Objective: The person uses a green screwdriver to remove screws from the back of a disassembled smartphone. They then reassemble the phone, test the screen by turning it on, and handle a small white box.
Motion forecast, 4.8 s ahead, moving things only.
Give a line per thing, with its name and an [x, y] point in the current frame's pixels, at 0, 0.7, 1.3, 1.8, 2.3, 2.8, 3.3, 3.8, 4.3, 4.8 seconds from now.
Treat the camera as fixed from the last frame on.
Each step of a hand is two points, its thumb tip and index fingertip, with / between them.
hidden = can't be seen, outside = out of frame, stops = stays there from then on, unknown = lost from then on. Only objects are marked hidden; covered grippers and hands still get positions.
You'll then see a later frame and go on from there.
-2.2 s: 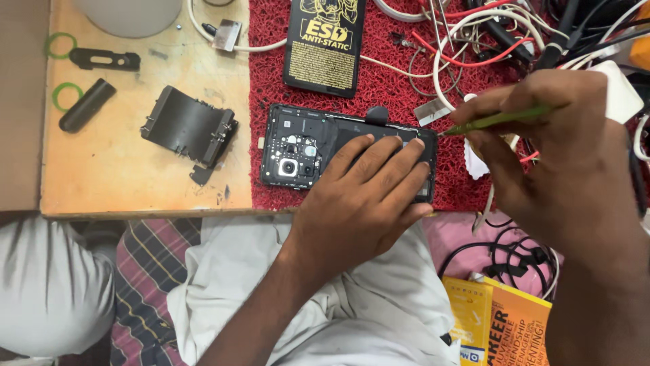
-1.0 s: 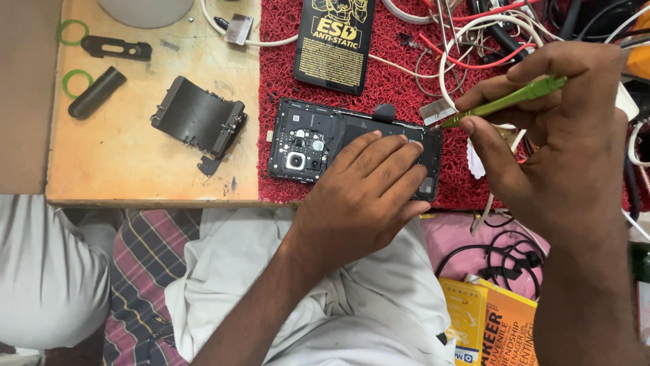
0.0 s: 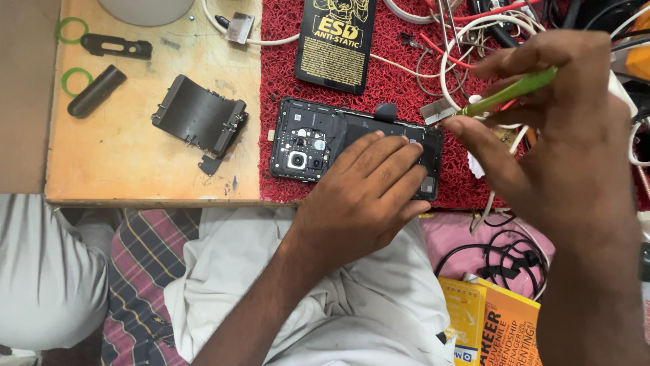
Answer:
green screwdriver: [498, 99] [515, 92] [508, 96] [506, 97] [491, 90] [366, 67] [343, 94] [291, 116] [218, 74] [236, 68]
left hand: [426, 207]/[417, 169] [427, 206]/[415, 176] [428, 206]/[414, 178] [429, 206]/[415, 178] [391, 156]/[372, 128] [165, 139]/[149, 121] [210, 162]/[148, 109] [143, 125]/[146, 110] [157, 122]/[165, 111] [179, 126]/[171, 111]
right hand: [455, 116]/[530, 59] [481, 106]/[549, 54] [477, 106]/[546, 56] [475, 102]/[544, 64] [467, 113]/[474, 98] [341, 74]/[352, 69] [328, 74]/[313, 22] [241, 116]/[235, 82] [189, 108]/[172, 90] [209, 120]/[214, 94]

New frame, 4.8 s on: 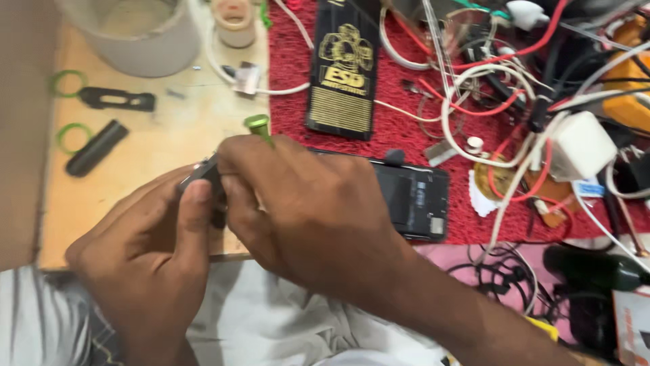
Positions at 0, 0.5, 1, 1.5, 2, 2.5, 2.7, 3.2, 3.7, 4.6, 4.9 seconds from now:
green screwdriver: [264, 137] [473, 186] [465, 184] [495, 164] [516, 142] [508, 145] [497, 147] [484, 157] [486, 151] [493, 152] [477, 163]
curved black plastic screw holder: [206, 181] [221, 161] [213, 158] stops
left hand: [197, 187]/[187, 172] [239, 197]/[220, 175] [245, 200]/[222, 173] [390, 241]/[377, 206] [438, 241]/[416, 183] unknown
right hand: [236, 187]/[242, 163] [442, 176]/[438, 171] [433, 176]/[432, 169] [479, 167]/[476, 128] [488, 166]/[550, 100] [479, 165]/[536, 107] [463, 162]/[518, 112] [438, 157]/[497, 132] [446, 165]/[502, 140] [458, 166]/[507, 132] [450, 168]/[498, 142]

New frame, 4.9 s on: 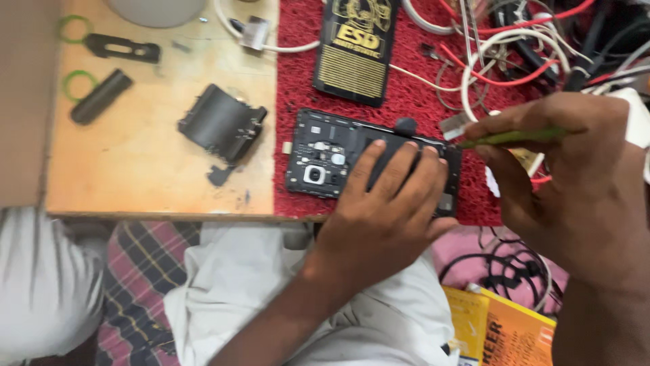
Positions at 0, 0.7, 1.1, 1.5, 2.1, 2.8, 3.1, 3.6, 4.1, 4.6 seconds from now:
green screwdriver: [510, 138] [493, 167] [413, 25] [398, 46] stops
black smartphone: [373, 163] [373, 163] [373, 163] [373, 163] [384, 143] [457, 113] [488, 84] [524, 51] [531, 61] [492, 36]
left hand: [455, 224]/[440, 163] [371, 266]/[356, 235] [334, 251]/[323, 229] [325, 261]/[317, 244] [295, 230]/[272, 197] [476, 119]/[463, 86] [527, 84]/[514, 48] [585, 21]/outside outside outside
right hand: [478, 143]/[538, 112] [473, 178]/[475, 157] [419, 56]/outside [363, 239]/[367, 143] [383, 224]/[393, 129] [573, 114]/[447, 103] [637, 81]/[479, 75] [633, 39]/[529, 20] [645, 56]/[519, 30] [609, 126]/[505, 25]

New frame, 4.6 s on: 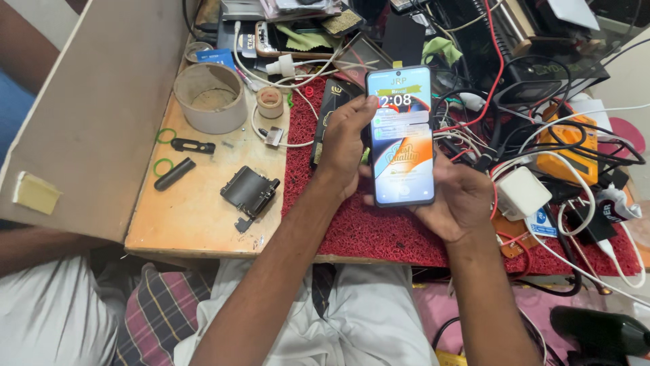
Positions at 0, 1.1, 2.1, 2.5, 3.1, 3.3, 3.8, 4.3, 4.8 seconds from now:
black smartphone: [401, 137] [399, 139] [347, 155] [342, 156] [339, 178] [345, 180] [344, 193] [356, 188] [358, 192]
left hand: [373, 96]/[394, 99] [366, 92]/[393, 99] [290, 146]/[347, 101] [291, 147]/[338, 108] [282, 155]/[352, 117] [278, 160]/[353, 121] [274, 164]/[358, 133] [342, 191]/[351, 187] [343, 193]/[353, 187]
right hand: [448, 170]/[396, 131] [434, 158]/[392, 139] [343, 195]/[380, 138] [329, 206]/[339, 131] [352, 250]/[354, 182] [383, 254]/[388, 205] [398, 223]/[382, 216] [398, 223]/[386, 218] [414, 224]/[388, 228]

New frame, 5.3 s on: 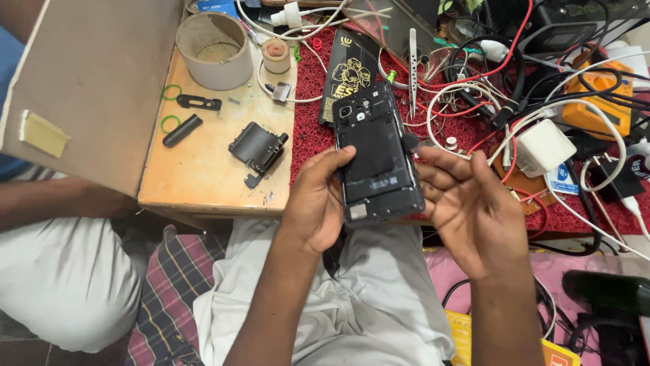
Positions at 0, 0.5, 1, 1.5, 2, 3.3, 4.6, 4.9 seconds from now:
black smartphone: [376, 155] [384, 141] [373, 141] [385, 131] [431, 139] [470, 157] [430, 219] [431, 213]
left hand: [348, 150]/[361, 147] [361, 151]/[382, 130] [353, 154]/[372, 132] [383, 170]/[376, 148] [453, 206]/[419, 146] [404, 241]/[404, 232] [458, 156]/[474, 150] [464, 146]/[472, 147]
right hand: [476, 156]/[425, 157] [428, 212]/[437, 186] [426, 211]/[449, 174] [378, 211]/[412, 135] [474, 183]/[423, 152] [453, 212]/[436, 141] [438, 295]/[426, 187] [441, 284]/[424, 185]

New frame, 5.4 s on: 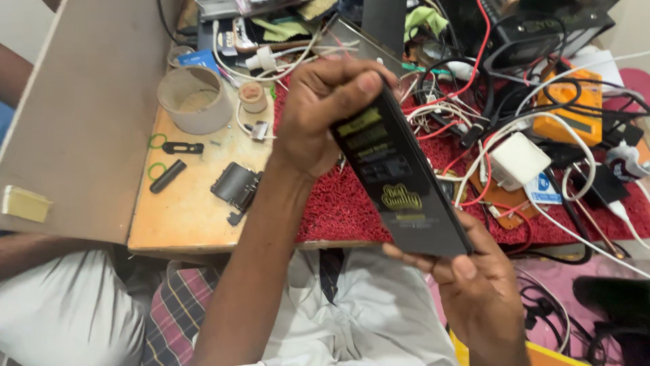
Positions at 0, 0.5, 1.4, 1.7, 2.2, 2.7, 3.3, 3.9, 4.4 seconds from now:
black smartphone: [400, 171] [390, 171] [392, 173] [371, 160] [362, 160] [364, 168] [362, 180] [338, 178] [343, 177]
left hand: [371, 85]/[387, 85] [341, 91]/[358, 93] [303, 90]/[348, 47] [340, 156]/[354, 79] [336, 154]/[331, 92] [333, 158]/[332, 101] [369, 188]/[324, 114] [381, 211]/[327, 123] [382, 202]/[322, 120]
right hand: [465, 256]/[435, 212] [458, 248]/[433, 207] [471, 193]/[421, 183] [446, 185]/[409, 182] [433, 236]/[467, 210] [426, 227]/[456, 218] [356, 213]/[383, 174] [332, 191]/[346, 175] [342, 206]/[339, 191]

